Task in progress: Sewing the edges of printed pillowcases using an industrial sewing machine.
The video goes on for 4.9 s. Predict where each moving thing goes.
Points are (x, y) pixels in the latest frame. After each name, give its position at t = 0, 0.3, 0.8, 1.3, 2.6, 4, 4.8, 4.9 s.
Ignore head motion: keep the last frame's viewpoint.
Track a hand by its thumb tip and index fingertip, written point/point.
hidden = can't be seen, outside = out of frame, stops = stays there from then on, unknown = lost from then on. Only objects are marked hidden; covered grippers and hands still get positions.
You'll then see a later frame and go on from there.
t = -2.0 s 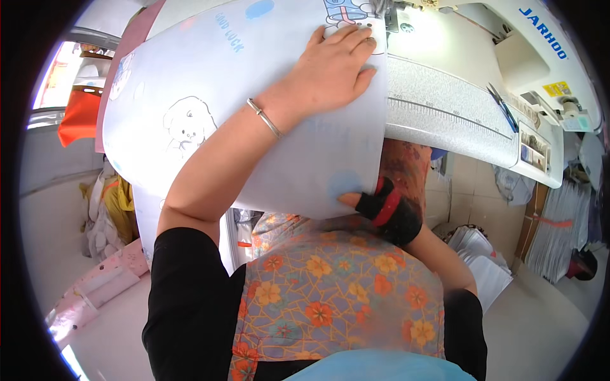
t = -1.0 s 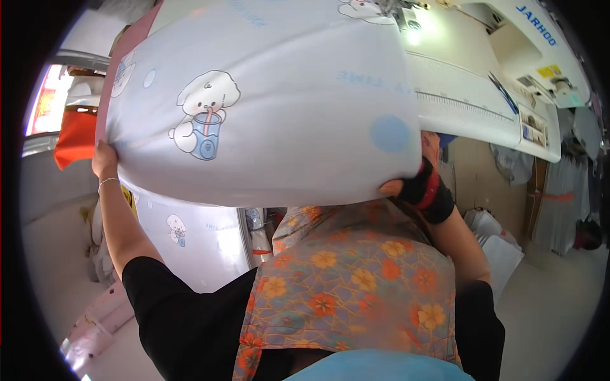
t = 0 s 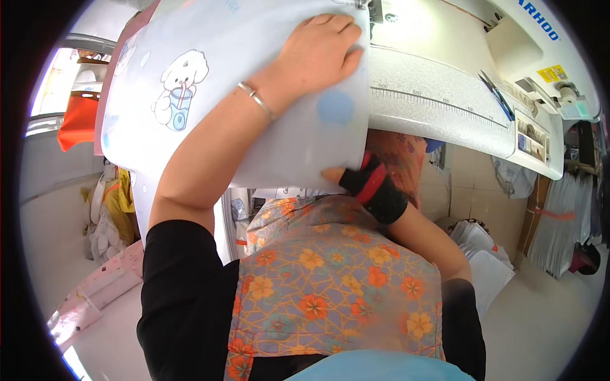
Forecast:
pale blue puppy-print pillowcase: (238, 86) (235, 68) (230, 73) (235, 83) (237, 56) (217, 83) (233, 64) (230, 64)
left hand: (357, 49)/(356, 33) (360, 62)/(359, 45) (354, 55)/(355, 32) (350, 52)/(355, 30) (348, 59)/(352, 32) (110, 143)/(125, 121) (235, 144)/(220, 94) (229, 137)/(232, 98)
right hand: (322, 167)/(317, 150) (326, 144)/(323, 122) (329, 157)/(326, 144) (327, 159)/(323, 143) (334, 125)/(332, 120) (402, 102)/(381, 92) (363, 127)/(351, 113) (360, 129)/(348, 115)

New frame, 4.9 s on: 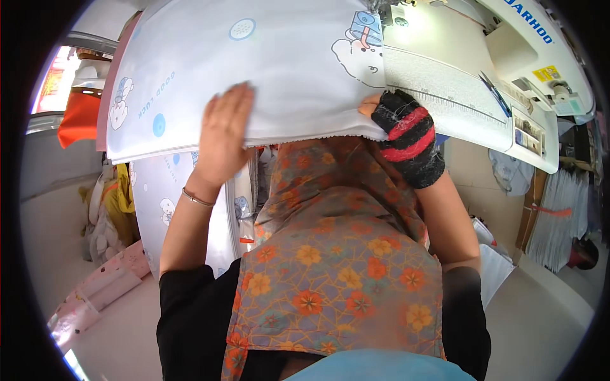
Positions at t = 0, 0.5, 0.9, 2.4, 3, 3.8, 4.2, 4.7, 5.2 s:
pale blue puppy-print pillowcase: (253, 57) (259, 45) (265, 22) (279, 132) (263, 129) (245, 91) (249, 75) (250, 51) (261, 59)
left hand: (244, 130)/(252, 90) (165, 115)/(176, 86) (168, 72)/(185, 49) (374, 36)/(374, 19) (373, 62)/(374, 34) (378, 74)/(379, 49) (379, 69)/(376, 44) (370, 76)/(370, 42) (335, 116)/(356, 91)
right hand: (375, 124)/(365, 110) (368, 117)/(359, 89) (352, 79)/(360, 45) (333, 159)/(333, 146) (336, 166)/(336, 147) (348, 157)/(342, 145) (353, 146)/(344, 136) (359, 131)/(354, 117) (401, 122)/(392, 93)

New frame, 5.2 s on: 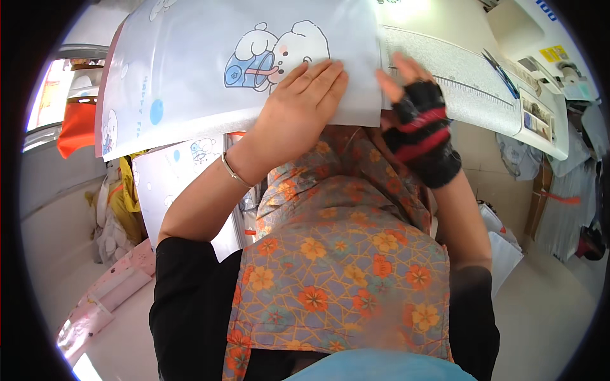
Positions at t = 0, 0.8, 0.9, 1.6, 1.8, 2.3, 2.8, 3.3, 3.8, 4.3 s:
pale blue puppy-print pillowcase: (238, 52) (238, 26) (238, 26) (203, 60) (200, 88) (231, 107) (232, 114) (262, 109) (235, 74) (235, 50)
left hand: (323, 104)/(343, 75) (146, 90)/(159, 65) (146, 89)/(159, 64) (185, 161)/(192, 142) (227, 198)/(234, 177) (324, 209)/(327, 199) (357, 114)/(356, 91) (353, 23)/outside (370, 57)/(360, 21) (370, 61)/(362, 26)
right hand: (395, 105)/(382, 75) (337, 70)/(341, 29) (336, 66)/(341, 26) (342, 41)/(347, 10) (344, 44)/(345, 19) (367, 74)/(370, 43) (341, 144)/(340, 126) (342, 145)/(338, 131) (346, 144)/(340, 131) (348, 125)/(339, 114)

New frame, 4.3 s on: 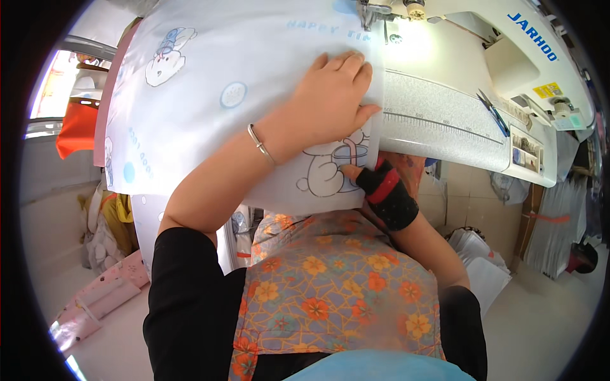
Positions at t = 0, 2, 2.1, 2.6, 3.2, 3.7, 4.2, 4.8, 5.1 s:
pale blue puppy-print pillowcase: (243, 81) (241, 34) (241, 33) (210, 48) (235, 151) (256, 156) (236, 115) (239, 96) (240, 76)
left hand: (371, 100)/(365, 64) (173, 60)/(185, 42) (174, 60)/(185, 43) (170, 109)/(174, 90) (317, 195)/(319, 185) (308, 75)/(299, 50) (354, 99)/(357, 74) (370, 119)/(369, 86) (373, 123)/(372, 83)
right hand: (347, 163)/(338, 150) (348, 82)/(357, 44) (348, 82)/(357, 44) (349, 165)/(342, 147) (330, 187)/(327, 177) (338, 162)/(337, 145) (326, 186)/(324, 168) (336, 198)/(325, 178) (341, 175)/(332, 176)

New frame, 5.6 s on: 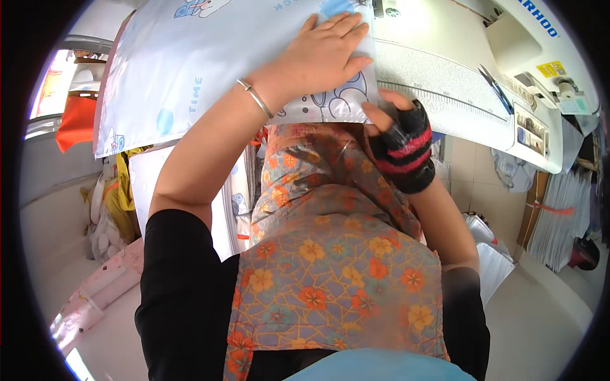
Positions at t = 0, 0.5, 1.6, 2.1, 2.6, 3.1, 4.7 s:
pale blue puppy-print pillowcase: (234, 52) (233, 51) (187, 22) outside hidden hidden hidden
pale blue puppy-print pillowcase: (152, 181) (152, 181) (152, 181) (152, 181) (152, 181) (152, 181) (178, 203)
left hand: (366, 61)/(364, 27) (356, 68)/(366, 39) (352, 7)/(352, 1) outside (303, 145)/(314, 131) (228, 179)/(216, 174) (121, 116)/(118, 111)
right hand: (378, 119)/(370, 113) (368, 121)/(353, 93) (363, 41)/(356, 26) (373, 41)/(365, 29) (373, 55)/(361, 40) (375, 70)/(359, 54) (323, 84)/(312, 68)

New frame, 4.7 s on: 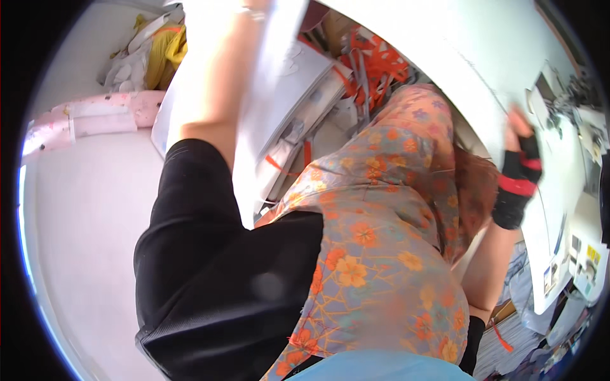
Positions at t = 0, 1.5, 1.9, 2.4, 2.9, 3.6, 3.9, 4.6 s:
pale blue puppy-print pillowcase: (257, 86) (418, 70) (426, 71) (415, 73) (422, 70) (401, 71) (402, 72) (410, 82)
left hand: outside (528, 46)/(527, 34) (529, 47)/(523, 42) (523, 48)/(518, 41) (520, 39)/(512, 34) (520, 75)/(524, 57) (518, 96)/(525, 78) (534, 112)/(543, 99)
right hand: (502, 126)/(503, 108) (503, 139)/(516, 120) (491, 144)/(494, 125) (513, 143)/(527, 127) (502, 119)/(506, 104) (509, 116)/(533, 104) (511, 142)/(500, 137) (471, 182)/(464, 167)

